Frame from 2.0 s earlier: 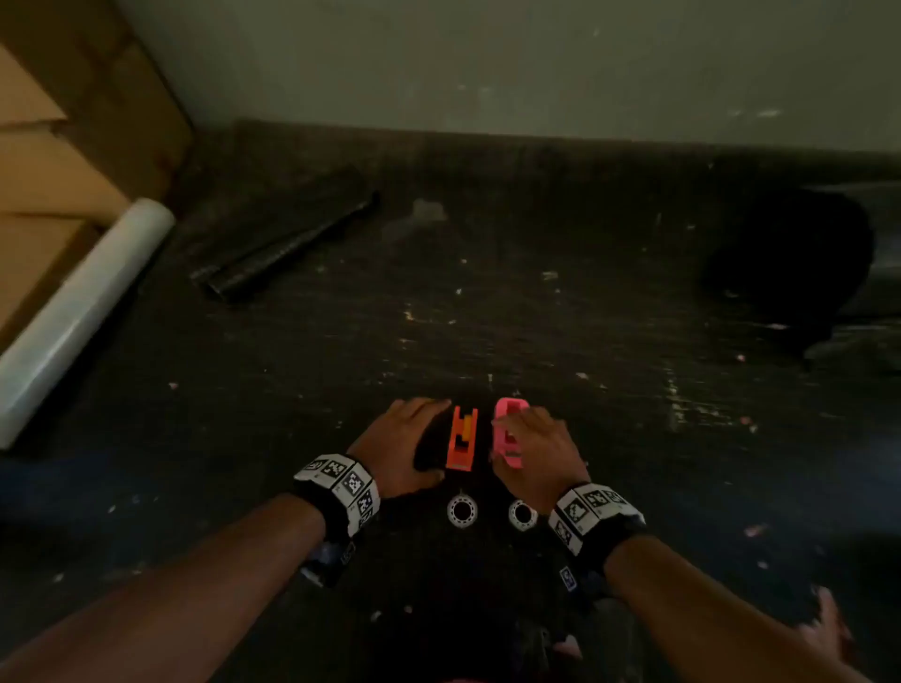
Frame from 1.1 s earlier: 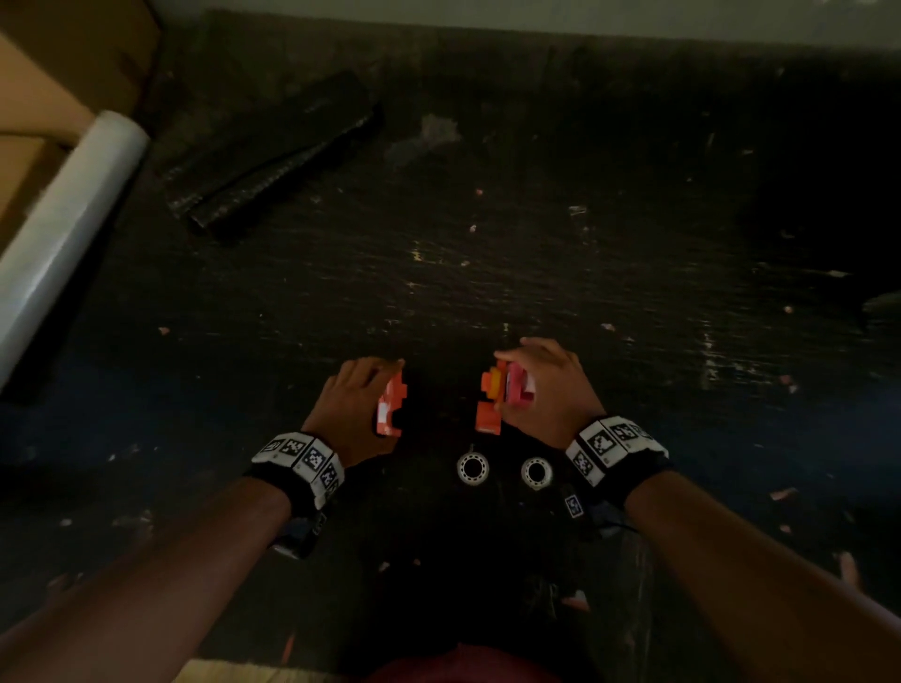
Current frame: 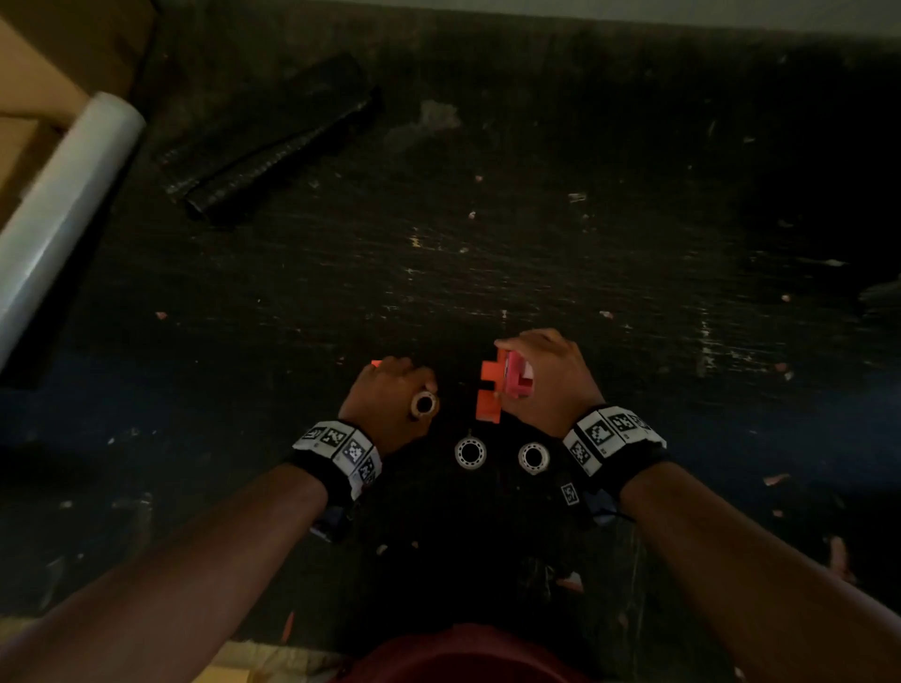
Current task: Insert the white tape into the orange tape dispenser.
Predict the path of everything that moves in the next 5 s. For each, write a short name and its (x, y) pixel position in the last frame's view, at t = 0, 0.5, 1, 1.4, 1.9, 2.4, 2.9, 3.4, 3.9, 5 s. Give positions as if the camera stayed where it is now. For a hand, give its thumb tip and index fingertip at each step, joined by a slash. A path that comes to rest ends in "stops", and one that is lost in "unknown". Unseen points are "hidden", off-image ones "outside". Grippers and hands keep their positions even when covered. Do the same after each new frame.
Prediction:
orange tape dispenser body: (490, 391) (501, 385) (503, 424) (486, 427) (485, 423) (484, 419) (479, 411) (476, 404) (485, 403) (477, 393)
orange tape dispenser side cover: (376, 363) (376, 363) (376, 363) (376, 363) (376, 363) (376, 363) (383, 394) (449, 389) (462, 394) (466, 381)
white tape roll: (470, 453) (472, 451) (470, 404) (473, 407) (481, 401) (487, 389) (481, 388) (477, 383) (486, 380) (479, 373)
left hand: (431, 415)/(435, 387) (494, 456)/(457, 425) (475, 426)/(469, 392) (472, 429)/(472, 387) (482, 407)/(482, 370) (485, 412)/(492, 400) (390, 404)/(385, 345) (441, 411)/(451, 349) (453, 409)/(466, 346) (455, 400)/(473, 344)
right hand: (495, 394)/(497, 341) (502, 390)/(507, 340) (509, 424)/(510, 371) (493, 429)/(493, 374) (492, 423)/(490, 375) (493, 419)/(494, 360) (488, 411)/(489, 356) (484, 406)/(484, 352) (492, 409)/(494, 352) (485, 399)/(486, 349)

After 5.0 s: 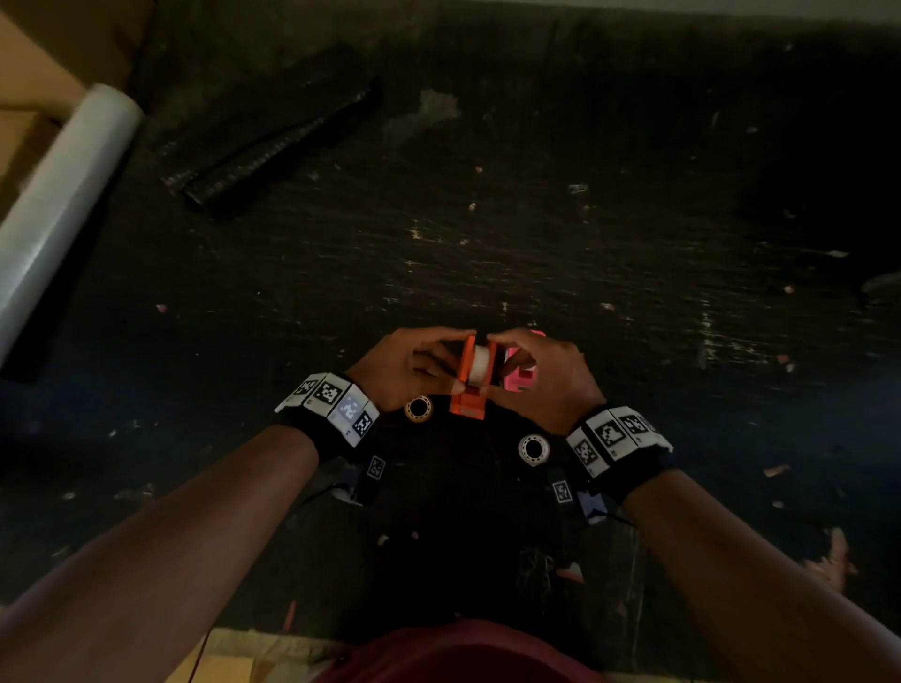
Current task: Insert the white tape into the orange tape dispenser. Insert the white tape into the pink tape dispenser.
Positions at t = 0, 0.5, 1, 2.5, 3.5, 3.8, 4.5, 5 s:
orange tape dispenser body: (477, 384) (481, 371) (488, 368) (477, 364) (478, 363) (479, 362) hidden hidden
white tape roll: (479, 365) (483, 352) (485, 347) (477, 361) (478, 354) (479, 354) hidden hidden
left hand: (455, 392)/(473, 335) (461, 380)/(476, 321) (461, 373)/(476, 314) (459, 411)/(487, 333) (460, 407)/(490, 335) (459, 407)/(489, 336) (522, 402)/(525, 334) (520, 401)/(530, 327)
right hand: (485, 391)/(486, 341) (486, 382)/(493, 332) (490, 377)/(496, 325) (474, 389)/(482, 355) (475, 414)/(479, 426) (474, 402)/(490, 399) (522, 367)/(531, 343) (532, 385)/(533, 353)

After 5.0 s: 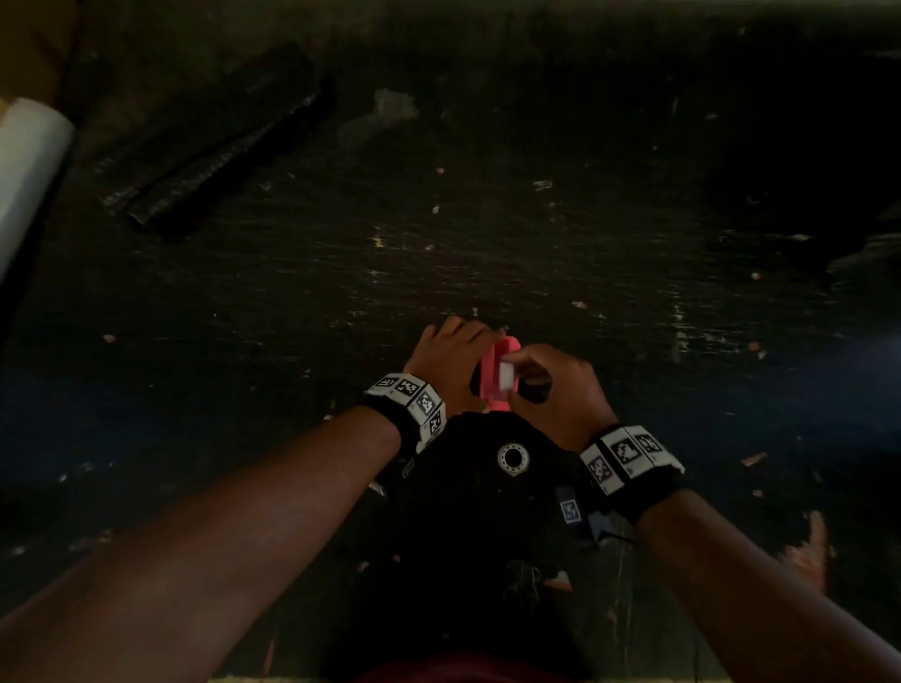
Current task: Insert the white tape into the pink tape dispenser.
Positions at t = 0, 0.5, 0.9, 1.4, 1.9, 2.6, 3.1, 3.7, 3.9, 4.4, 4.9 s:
white tape roll: (512, 458) (512, 458) (512, 458) (510, 461) (488, 433) (498, 426) (489, 415) (512, 384) (509, 363) stops
white empty tape core: (507, 375) (505, 409) (558, 432) (568, 436) hidden hidden hidden hidden hidden hidden hidden
small clear dispenser spindle: hidden (490, 409) (478, 421) (462, 445) (475, 433) (490, 425) (486, 414) (510, 384) (509, 363) hidden hidden
left hand: (495, 411)/(501, 333) (484, 409)/(495, 393) (476, 423)/(479, 409) (457, 451)/(464, 433) (465, 442)/(473, 418) (491, 437)/(489, 405) (483, 426)/(483, 397) (491, 401)/(487, 352) (503, 412)/(504, 332) (508, 400)/(499, 342) (509, 406)/(494, 339)
right hand: (506, 395)/(505, 362) (505, 431)/(513, 408) (553, 440)/(565, 428) (505, 484)/(498, 449) (494, 435)/(488, 415) (504, 424)/(494, 407) (504, 412)/(498, 398) (513, 380)/(524, 369) (507, 354)/(520, 353) (494, 350)/(504, 352) (502, 370)/(506, 356)

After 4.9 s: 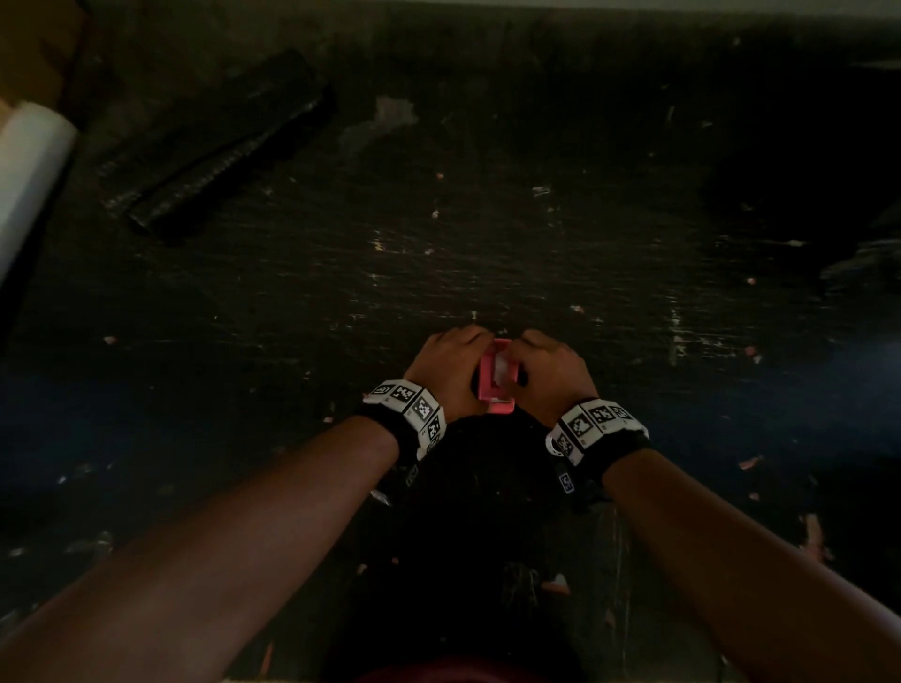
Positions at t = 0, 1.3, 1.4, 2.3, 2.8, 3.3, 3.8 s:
yellowish empty tape core: hidden hidden hidden hidden (391, 428) (370, 399) (330, 393)
white empty tape core: hidden hidden hidden (553, 442) (551, 443) (448, 401) (384, 395)
left hand: (508, 409)/(493, 343) (492, 406)/(498, 350) (491, 407)/(499, 350) (489, 410)/(498, 343) (387, 450)/(382, 395) (376, 416)/(372, 382) (338, 417)/(329, 367)
right hand: (500, 373)/(505, 360) (500, 405)/(509, 398) (501, 408)/(515, 398) (546, 459)/(546, 438) (543, 460)/(543, 435) (448, 420)/(445, 391) (378, 409)/(382, 368)

